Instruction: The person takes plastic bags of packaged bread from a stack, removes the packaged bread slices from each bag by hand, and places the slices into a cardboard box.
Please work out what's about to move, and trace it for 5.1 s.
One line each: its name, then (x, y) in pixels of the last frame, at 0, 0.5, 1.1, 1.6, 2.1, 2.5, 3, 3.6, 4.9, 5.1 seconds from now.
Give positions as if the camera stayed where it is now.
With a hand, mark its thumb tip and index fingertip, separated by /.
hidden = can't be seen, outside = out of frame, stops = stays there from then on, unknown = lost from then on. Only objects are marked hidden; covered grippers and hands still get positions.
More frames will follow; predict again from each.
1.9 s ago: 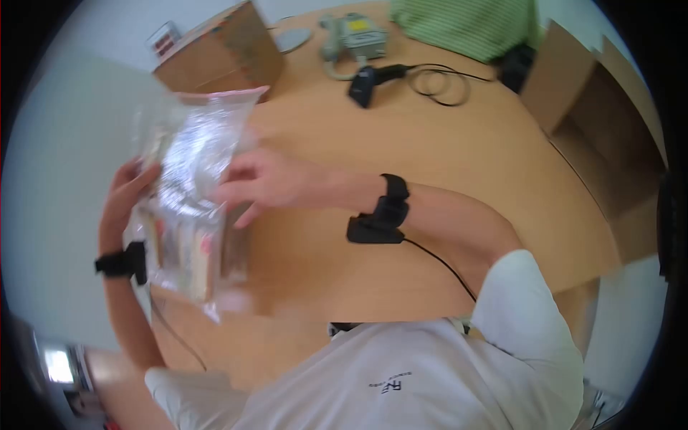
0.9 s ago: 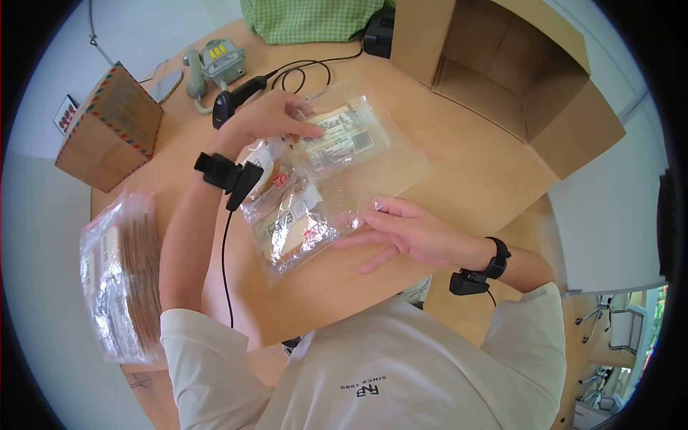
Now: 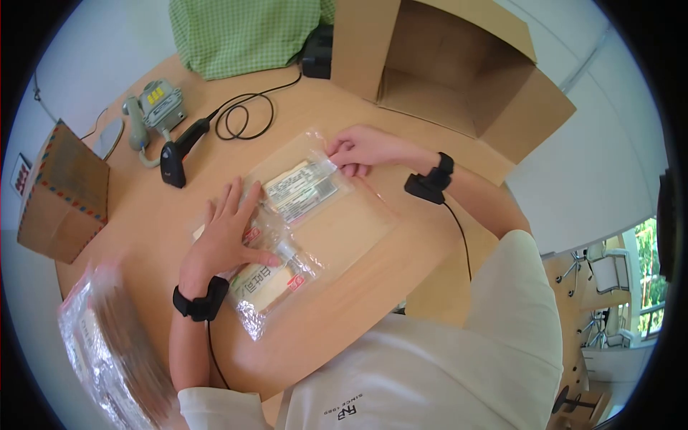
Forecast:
packaged bread slice: (302, 189) (301, 194) (354, 166) (417, 73) (400, 76) stops
packaged bread slice: (245, 228) (245, 228) (245, 228) (245, 228) (245, 228) (245, 228) (245, 228) (245, 228) (233, 236) (239, 231)
right hand: (333, 155)/(334, 159) (325, 157)/(327, 160) (371, 135)/(365, 140) (436, 74)/(428, 73) (408, 81)/(405, 87) (408, 87)/(420, 97) (351, 166)/(347, 158) (318, 159)/(316, 157) (251, 215)/(260, 218) (255, 208)/(262, 213)

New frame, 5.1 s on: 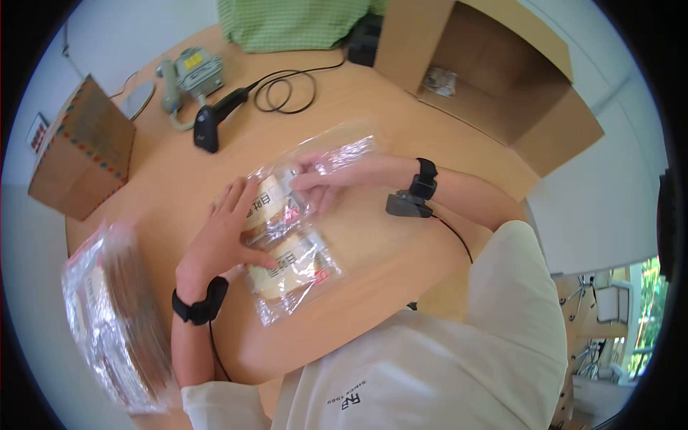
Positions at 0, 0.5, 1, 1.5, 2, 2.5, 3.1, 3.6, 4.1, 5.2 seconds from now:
packaged bread slice: (271, 204) (454, 106) (487, 94) (474, 95) stops
packaged bread slice: (290, 269) (290, 269) (290, 269) (290, 269) (290, 269) (290, 269) (290, 269) (290, 269) (290, 269) (454, 112)
right hand: (292, 183)/(296, 190) (493, 106)/(484, 106) (490, 95)/(483, 89) (481, 107)/(470, 108) (461, 106)/(452, 112) (382, 179)/(376, 166) (369, 157)/(366, 163) (350, 194)/(325, 177) (314, 226)/(302, 215) (497, 114)/(493, 119)

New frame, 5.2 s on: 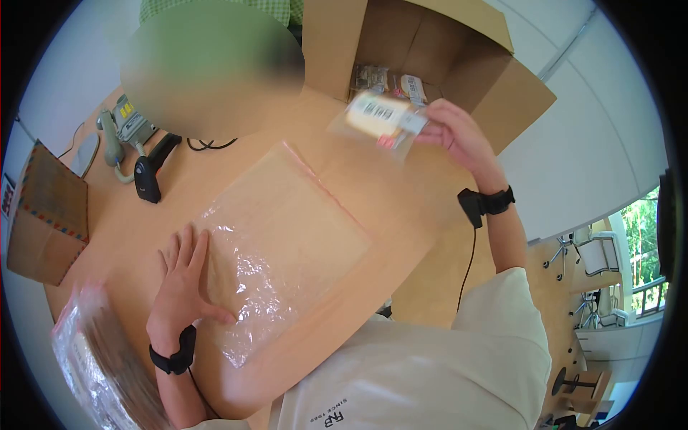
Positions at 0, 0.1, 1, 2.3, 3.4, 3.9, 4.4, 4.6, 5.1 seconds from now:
packaged bread slice: (380, 118) (400, 91) (370, 76) (375, 81) stops
clear plastic bag with pink seal: (88, 360) (88, 360) (88, 360) (88, 360) (111, 404) (108, 401) (101, 400) (95, 399) (161, 403)
packaged bread slice: (73, 371) (73, 371) (73, 371) (73, 371) (76, 372) (75, 370) (69, 375) (61, 374) (71, 313)
packaged bread slice: (86, 354) (86, 354) (86, 354) (86, 354) (89, 357) (82, 359) (76, 365) (70, 365) (169, 376)
packaged bread slice: (121, 421) (121, 421) (121, 421) (121, 421) (138, 418) (136, 417) (138, 420) (140, 425) outside
right hand: (429, 109)/(426, 114) (446, 92)/(441, 97) (390, 82)/(392, 91) (276, 257)/(239, 256) (87, 367)/(104, 364) (86, 378)/(100, 371) (82, 379)/(92, 377) (81, 380)/(90, 379) (220, 404)/(222, 408)

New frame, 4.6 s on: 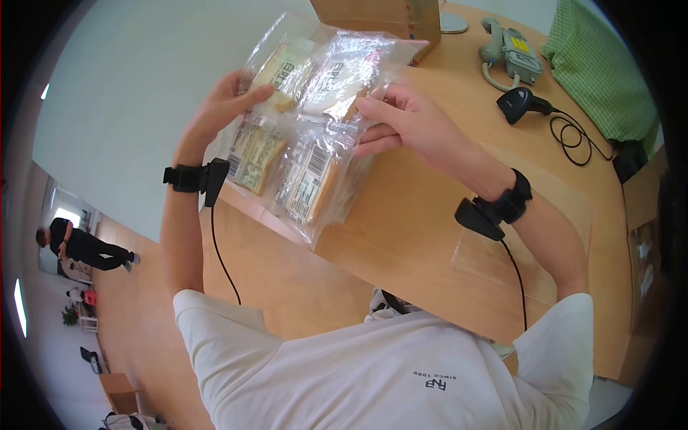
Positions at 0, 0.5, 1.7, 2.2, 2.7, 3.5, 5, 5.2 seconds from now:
clear plastic bag with pink seal: (306, 120) (472, 207) (519, 255) stops
packaged bread slice: (282, 73) (559, 242) (577, 244) (566, 234) (568, 237) hidden (650, 280) (649, 284)
packaged bread slice: (342, 82) (559, 281) (551, 282) stops
packaged bread slice: (256, 156) (399, 205) (501, 212) (510, 218) stops
packaged bread slice: (310, 183) (449, 336) (500, 277) (494, 275) stops
left hand: (273, 89)/(265, 87) (497, 96)/(472, 53) (554, 231)/(570, 193) (522, 263)/(563, 205) (520, 262)/(566, 204) (522, 264)/(566, 208) (519, 262)/(560, 212) (525, 263)/(561, 211)
right hand: (358, 99)/(352, 111) (552, 294)/(524, 293) (575, 319)/(561, 318) (587, 245)/(583, 243) (583, 234)/(584, 241) unknown

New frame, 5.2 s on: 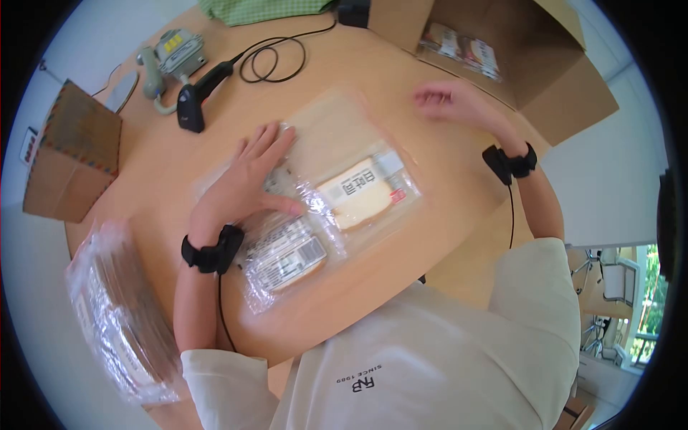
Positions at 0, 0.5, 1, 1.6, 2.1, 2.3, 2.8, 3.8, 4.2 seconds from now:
clear plastic bag with pink seal: (310, 197) (310, 197) (310, 197) (310, 197) (310, 197) (310, 197) (310, 197) (319, 187) (322, 184)
packaged bread slice: (360, 192) (358, 194) (398, 155) (465, 32) (440, 31) (440, 33) (441, 37) (450, 33) (450, 33)
packaged bread slice: (276, 181) (276, 181) (276, 181) (276, 181) (276, 181) (276, 181) (276, 181) (276, 181) (257, 175)
left hand: (299, 215)/(288, 132) (300, 215)/(289, 133) (301, 216)/(289, 131) (302, 216)/(292, 132) (302, 215)/(291, 131) (303, 216)/(290, 131) (299, 214)/(289, 132) (240, 229)/(213, 173) (239, 225)/(216, 171)
right hand: (424, 107)/(415, 90) (386, 155)/(368, 138) (426, 128)/(430, 123) (485, 35)/(482, 31) (446, 39)/(452, 31) (443, 49)/(451, 33) (438, 48)/(449, 25) (321, 141)/(298, 123) (290, 139)/(285, 139)

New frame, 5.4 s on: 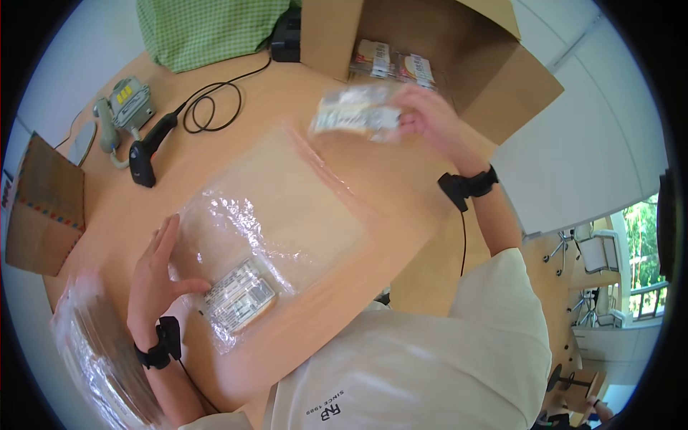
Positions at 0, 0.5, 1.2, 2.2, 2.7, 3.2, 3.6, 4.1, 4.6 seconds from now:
clear plastic bag with pink seal: (271, 234) (271, 234) (271, 234) (258, 237) (251, 241) (263, 230) stops
packaged bread slice: (358, 113) (422, 66) (412, 69) stops
packaged bread slice: (239, 300) (239, 300) (239, 300) (239, 300) (239, 300) (239, 300) (238, 299) (236, 304) (254, 282)
left hand: (203, 290)/(177, 218) (204, 290)/(177, 220) (205, 291)/(176, 223) (204, 284)/(174, 232) (206, 286)/(177, 229) (206, 288)/(176, 223) (203, 286)/(176, 223) unknown
right hand: (401, 97)/(395, 101) (444, 67)/(441, 67) (425, 78)/(416, 86) (282, 217)/(253, 205) (253, 246)/(251, 242) (258, 240)/(267, 236) (251, 251)/(269, 256) (251, 256)/(261, 255) (268, 235)/(267, 234)

